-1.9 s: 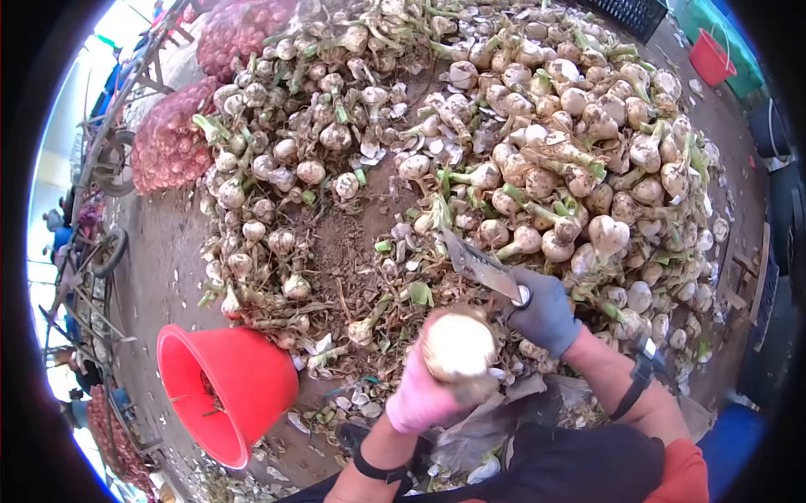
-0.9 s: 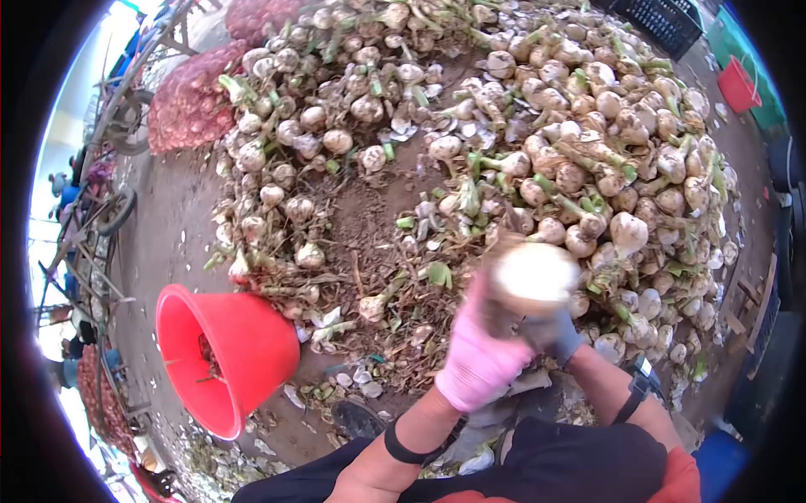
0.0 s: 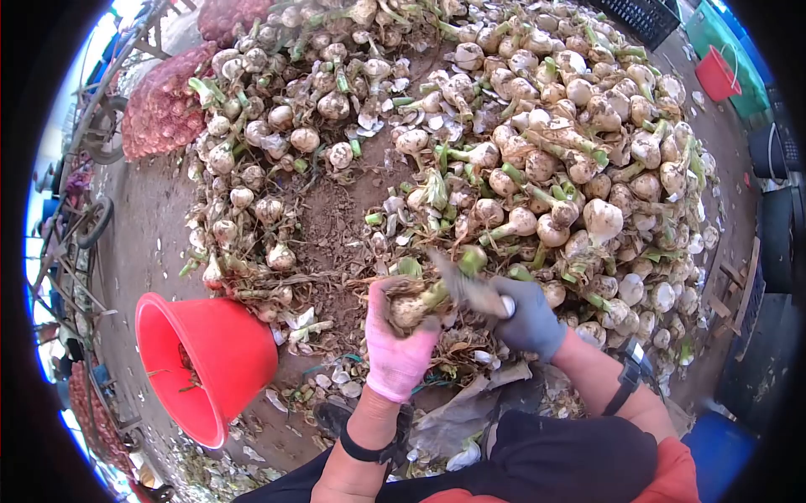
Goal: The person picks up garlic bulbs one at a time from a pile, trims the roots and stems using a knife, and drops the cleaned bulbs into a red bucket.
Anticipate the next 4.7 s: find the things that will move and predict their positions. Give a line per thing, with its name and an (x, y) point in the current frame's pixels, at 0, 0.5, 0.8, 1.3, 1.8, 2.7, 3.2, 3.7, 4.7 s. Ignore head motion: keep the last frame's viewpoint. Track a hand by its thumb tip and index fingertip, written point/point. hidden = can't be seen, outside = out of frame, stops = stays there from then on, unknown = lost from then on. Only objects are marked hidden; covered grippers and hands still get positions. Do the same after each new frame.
steel cleaver knife: (471, 288) (464, 295) (415, 313) (411, 351) (420, 327) (435, 286) (467, 255) (409, 312) (501, 286)
small garlic bulb with green stem: (408, 311) (375, 284) (408, 285) (415, 312) (543, 275) hidden hidden hidden hidden
garlic bulb with stem: (281, 258) (281, 258) (281, 258) (281, 258) (281, 258) (337, 271) (396, 282) (427, 281) (586, 245)
left hand: (432, 317)/(407, 282) (421, 297)/(376, 251) (432, 312)/(384, 256) (382, 292)/(421, 292) (473, 299)/(433, 227) (419, 299)/(410, 272) (404, 296)/(391, 273) (439, 318)/(426, 276) (493, 299)/(459, 215)
right hand: (484, 316)/(487, 304) (480, 332)/(485, 324) (472, 327)/(470, 311) (456, 333)/(463, 316) (474, 304)/(479, 297) (462, 316)/(469, 302) (488, 299)/(494, 290) (467, 325)/(466, 307) (477, 300)/(483, 301)

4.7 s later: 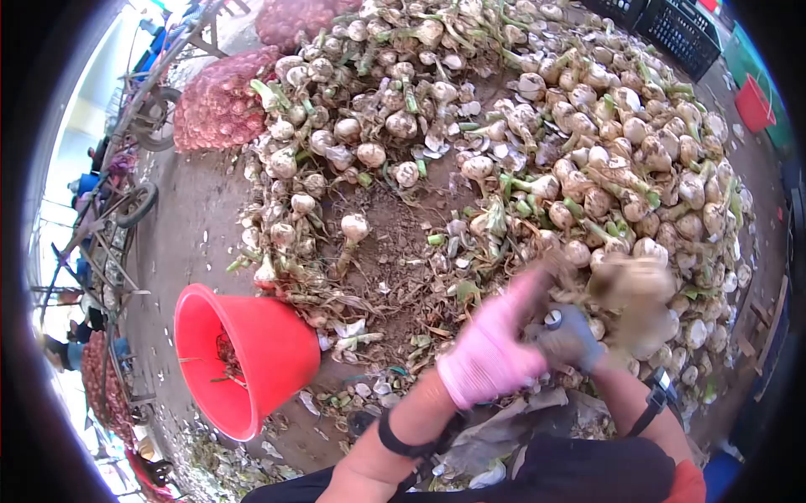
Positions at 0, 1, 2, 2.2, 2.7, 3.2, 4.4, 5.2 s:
steel cleaver knife: (552, 314) (469, 354) (524, 286) (529, 281) (509, 324) (540, 283) (533, 298) (534, 272)
garlic bulb with dry stem: (354, 226) (505, 307) (504, 344) (490, 302) (470, 304) hidden hidden hidden
garlic bulb with thick stem: hidden hidden hidden hidden hidden hidden (342, 243) (471, 303)
left hand: (556, 325)/(531, 246) (464, 286)/(493, 288) (480, 318)/(502, 306) (500, 320)/(474, 278) (461, 312)/(478, 293) (383, 233)/(353, 199) (359, 260)/(332, 247) (482, 323)/(483, 291)
right hand: (528, 326)/(534, 327) (531, 356)/(530, 340) (543, 320)/(545, 308) (542, 319)/(546, 310) (530, 326)/(534, 313) (520, 313)/(527, 310) (512, 327)/(523, 322) (539, 323)/(548, 313)

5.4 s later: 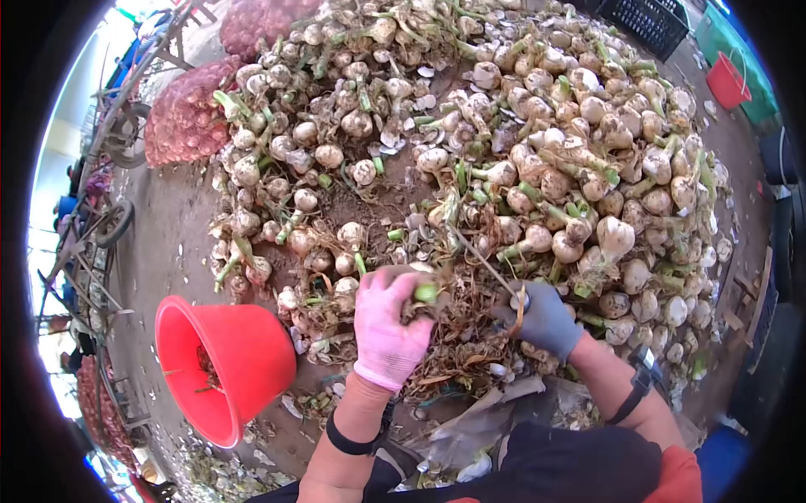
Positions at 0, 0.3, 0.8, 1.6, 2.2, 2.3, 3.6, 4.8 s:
steel cleaver knife: (482, 262) (469, 262) (419, 340) (506, 274) (493, 259) (480, 261) (487, 247) (513, 288)
garlic bulb with thick stem: (416, 284) (457, 282) (435, 298) (450, 293) hidden hidden hidden hidden
garlic bulb with green stem: (350, 234) (350, 234) (350, 234) (350, 234) (377, 252) (402, 260) (438, 307) (432, 260)
left hand: (431, 297)/(422, 277) (432, 310)/(422, 287) (461, 340)/(423, 279) (469, 304)/(471, 282) (381, 270)/(362, 236) (410, 278)/(391, 243) (472, 337)/(447, 284) (460, 281)/(449, 257)
right hand: (494, 315)/(504, 306) (480, 316)/(486, 302) (480, 347)/(479, 332) (494, 310)/(495, 301) (490, 314)/(495, 311) (488, 313)/(493, 308) (500, 291)/(509, 287) (499, 308)/(502, 301)

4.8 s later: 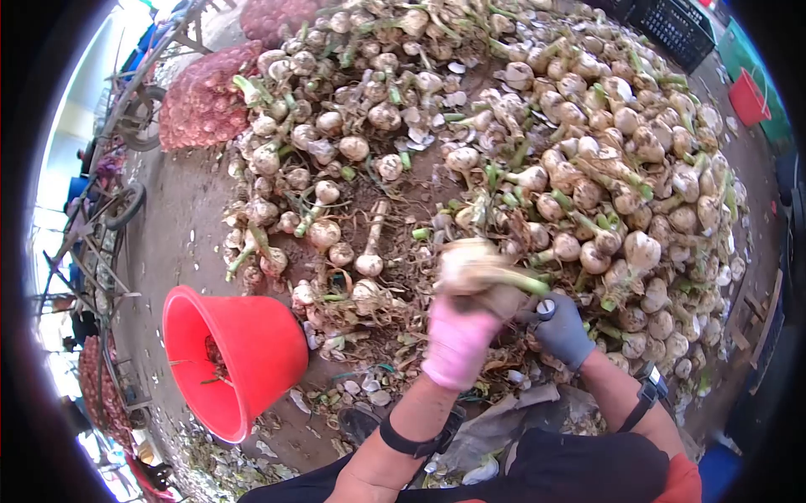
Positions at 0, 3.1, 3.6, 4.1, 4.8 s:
steel cleaver knife: (539, 297) hidden (504, 265) (445, 325) (471, 353)
garlic bulb with pale stem: (369, 264) (647, 281) hidden hidden hidden
small dirty garlic bulb: (341, 253) (341, 253) (363, 255) (458, 287) (483, 319)
large garlic bulb: (325, 233) (325, 233) (332, 230) (359, 233) (359, 233)
left hand: (495, 290)/(484, 264) (560, 331)/(536, 251) (360, 271)/(343, 242) (484, 322)/(457, 272) (502, 342)/(481, 298)
right hand: (524, 316)/(527, 308) (527, 318)/(526, 299) (518, 315)/(526, 311) (506, 337)/(509, 318) (520, 321)/(519, 308)

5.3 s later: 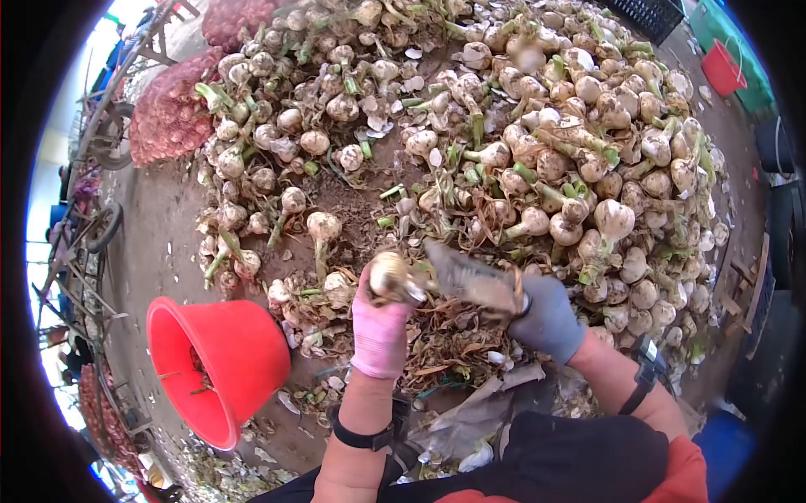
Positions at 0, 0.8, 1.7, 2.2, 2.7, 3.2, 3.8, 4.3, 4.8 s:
steel cleaver knife: (474, 279) (497, 230) (413, 325) (446, 338) (470, 250) (422, 331) (491, 238) (462, 299) (519, 224)
small dirty garlic bulb: (389, 274) (561, 229) hidden hidden hidden hidden hidden hidden hidden
large garlic bulb: (324, 226) (324, 226) (431, 269) (443, 298) (435, 312) (445, 284) (407, 271) (390, 282) (716, 255)
left hand: (417, 283)/(395, 255) (434, 253)/(406, 200) (436, 307)/(399, 238) (427, 299)/(438, 278) (419, 321)/(451, 287) (479, 333)/(431, 267) (425, 292)/(386, 244) (389, 295)/(410, 268) (486, 312)/(468, 255)
right hand: (502, 308)/(498, 287) (502, 284)/(511, 280) (489, 324)/(487, 305) (486, 311)/(488, 289) (501, 281)/(503, 269) (491, 322)/(490, 305) (508, 282)/(513, 270) (488, 296)/(488, 277) (506, 280)/(512, 280)

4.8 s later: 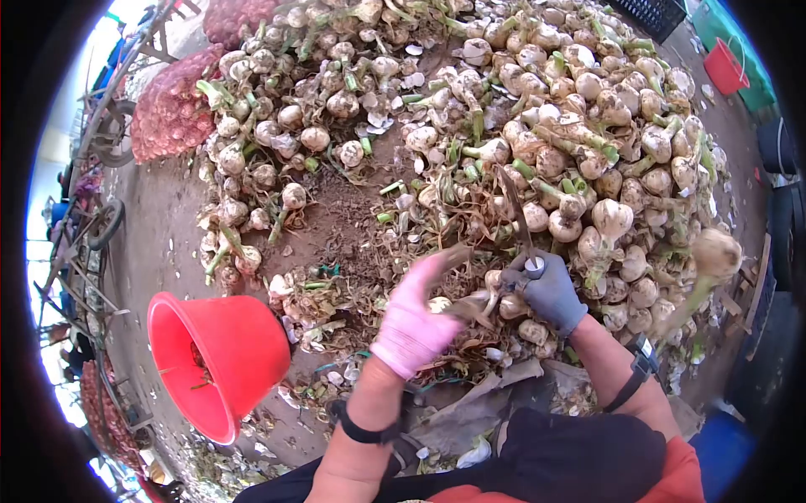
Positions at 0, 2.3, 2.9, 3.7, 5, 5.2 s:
steel cleaver knife: (518, 220) (478, 235) (443, 316) (496, 259) (464, 231) (477, 234)
garlic bulb with dry leaves: (440, 307) (434, 300) (395, 280) hidden hidden hidden
small white garlic bulb: (281, 287) (281, 287) (281, 287) (278, 284) (459, 340) (427, 285)
left hand: (483, 308)/(466, 251) (457, 326)/(433, 267) (404, 291)/(423, 269) (298, 283)/(270, 282) (476, 353)/(457, 302) (456, 303)/(425, 264)
right hand: (504, 277)/(511, 277) (499, 278)/(503, 266) (485, 313)/(487, 298) (480, 289)/(492, 284) (501, 269)/(500, 257) (500, 269)/(504, 253)

